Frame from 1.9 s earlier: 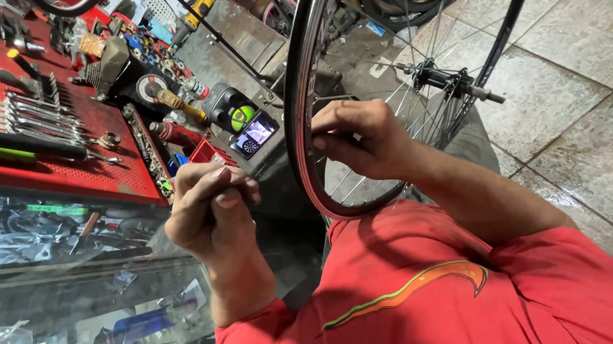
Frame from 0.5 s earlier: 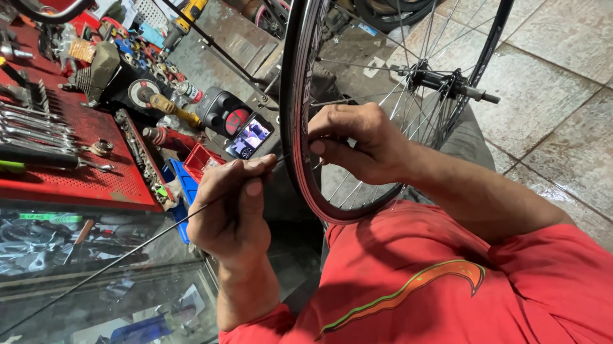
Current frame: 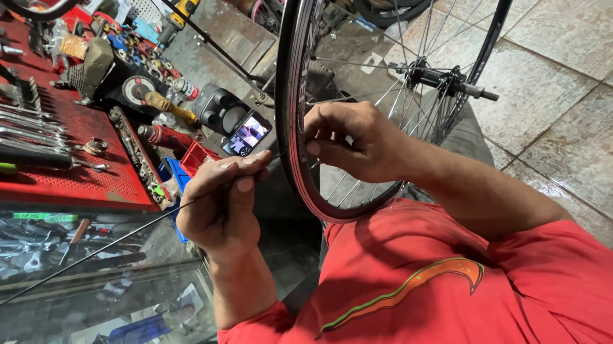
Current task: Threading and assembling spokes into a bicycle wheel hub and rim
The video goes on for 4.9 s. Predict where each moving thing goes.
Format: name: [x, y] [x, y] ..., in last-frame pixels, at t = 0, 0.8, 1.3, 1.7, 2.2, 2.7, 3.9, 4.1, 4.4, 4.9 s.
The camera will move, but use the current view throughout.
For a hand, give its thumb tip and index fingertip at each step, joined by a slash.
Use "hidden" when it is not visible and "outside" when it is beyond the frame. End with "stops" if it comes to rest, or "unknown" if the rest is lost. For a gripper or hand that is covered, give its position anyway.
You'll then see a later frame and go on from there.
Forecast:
black-rimmed bicycle wheel: [412, 76] [408, 80] [413, 72] [419, 68] [435, 69] [432, 80] [363, 86] [368, 83] [376, 86] [384, 92]
long black spoke: [144, 227] [142, 224] [179, 160] [202, 122] [208, 131] [233, 69] hidden hidden hidden hidden
left hand: [249, 180]/[236, 169] [247, 181]/[234, 175] [188, 242]/[176, 233] [288, 151]/[266, 132] [289, 125]/[280, 109] [299, 84]/[289, 69] [207, 176]/[197, 164] [224, 178]/[215, 168] [235, 169]/[234, 171] [244, 176]/[247, 172]
right hand: [308, 143]/[306, 142] [306, 143]/[296, 149] [313, 163]/[307, 150] [313, 128]/[308, 120] [345, 146]/[344, 142] [306, 157]/[304, 152] [313, 160]/[312, 161] [333, 152]/[335, 154] [345, 157]/[348, 157] [360, 151]/[373, 155]

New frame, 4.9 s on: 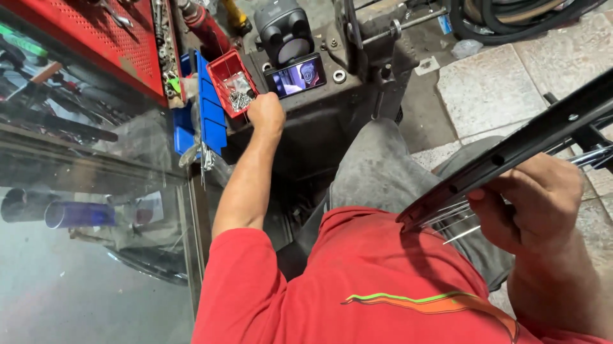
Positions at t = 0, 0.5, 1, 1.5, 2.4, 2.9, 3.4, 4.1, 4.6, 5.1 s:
black-rimmed bicycle wheel: [560, 136] [555, 131] [575, 120] [602, 125] outside outside outside outside outside outside
long black spoke: hidden hidden [263, 102] [270, 118] [317, 226] [335, 244] [326, 239] [353, 250] [345, 251] [331, 252]
left hand: [270, 111]/[274, 109] [229, 92]/[224, 86] [229, 77]/[215, 66] [200, 99]/[220, 89] [289, 219]/[307, 218] [416, 218]/[425, 207] [425, 216]/[426, 210] [447, 221]/[457, 212] [448, 215]/[454, 208] [445, 218]/[463, 215]
right hand: [479, 179]/[484, 189] [476, 179]/[490, 182] [475, 167]/[474, 169] [479, 174]/[470, 173] [481, 183]/[479, 174] [486, 186]/[479, 175] [497, 189]/[484, 178] [495, 199]/[486, 188] stops

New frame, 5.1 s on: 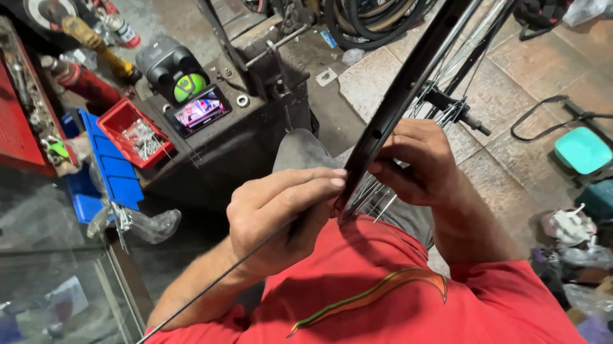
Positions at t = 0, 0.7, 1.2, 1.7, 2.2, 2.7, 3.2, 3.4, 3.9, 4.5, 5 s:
black-rimmed bicycle wheel: [436, 100] [427, 100] [431, 100] [442, 97] [449, 92] [458, 94] [452, 92] [452, 95] [461, 105] [459, 99] [451, 97]
long black spoke: [241, 261] [221, 258] [242, 261] [247, 245] [217, 248] [232, 242] [215, 238] [203, 227] [184, 236] [222, 248] [184, 232]
left hand: [330, 195]/[341, 187] [322, 196]/[335, 191] [331, 201]/[331, 183] [321, 212]/[336, 201] [322, 204]/[315, 187] [317, 202]/[311, 193] [317, 196]/[298, 189] [316, 181]/[305, 176] [314, 183]/[303, 179] [312, 200]/[309, 189] [306, 189]/[301, 181]
right hand: [368, 164]/[364, 160] [367, 166]/[366, 164] [369, 169]/[359, 167] [364, 172]/[357, 168] [360, 166]/[355, 159] [359, 168]/[358, 162] [357, 164]/[354, 158] [355, 158]/[347, 160] [351, 163]/[351, 157] [359, 167]/[345, 162] [345, 168]/[337, 162]

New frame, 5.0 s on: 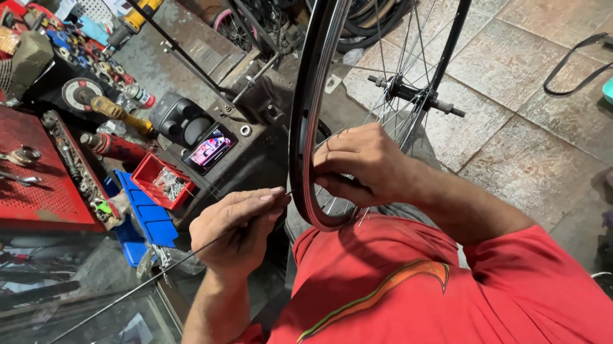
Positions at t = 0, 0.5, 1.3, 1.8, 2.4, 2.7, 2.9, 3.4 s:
black-rimmed bicycle wheel: [396, 93] [385, 95] [373, 116] [362, 153] [360, 153] [360, 152] [366, 155] [383, 167]
long black spoke: [174, 266] [166, 271] [188, 263] [208, 224] [214, 199] [223, 219] [228, 229] [225, 209]
left hand: [279, 207]/[274, 202] [277, 203]/[269, 200] [292, 210]/[277, 197] [275, 218]/[278, 205] [298, 204]/[298, 191] [301, 213]/[300, 199] [301, 225]/[304, 204] [312, 207]/[307, 191]
right hand: [313, 181]/[308, 176] [306, 181]/[308, 178] [329, 167]/[333, 164] [328, 140]/[327, 144] [327, 157]/[325, 154] [326, 157]/[321, 151] [330, 161]/[326, 158] [349, 140]/[351, 143]

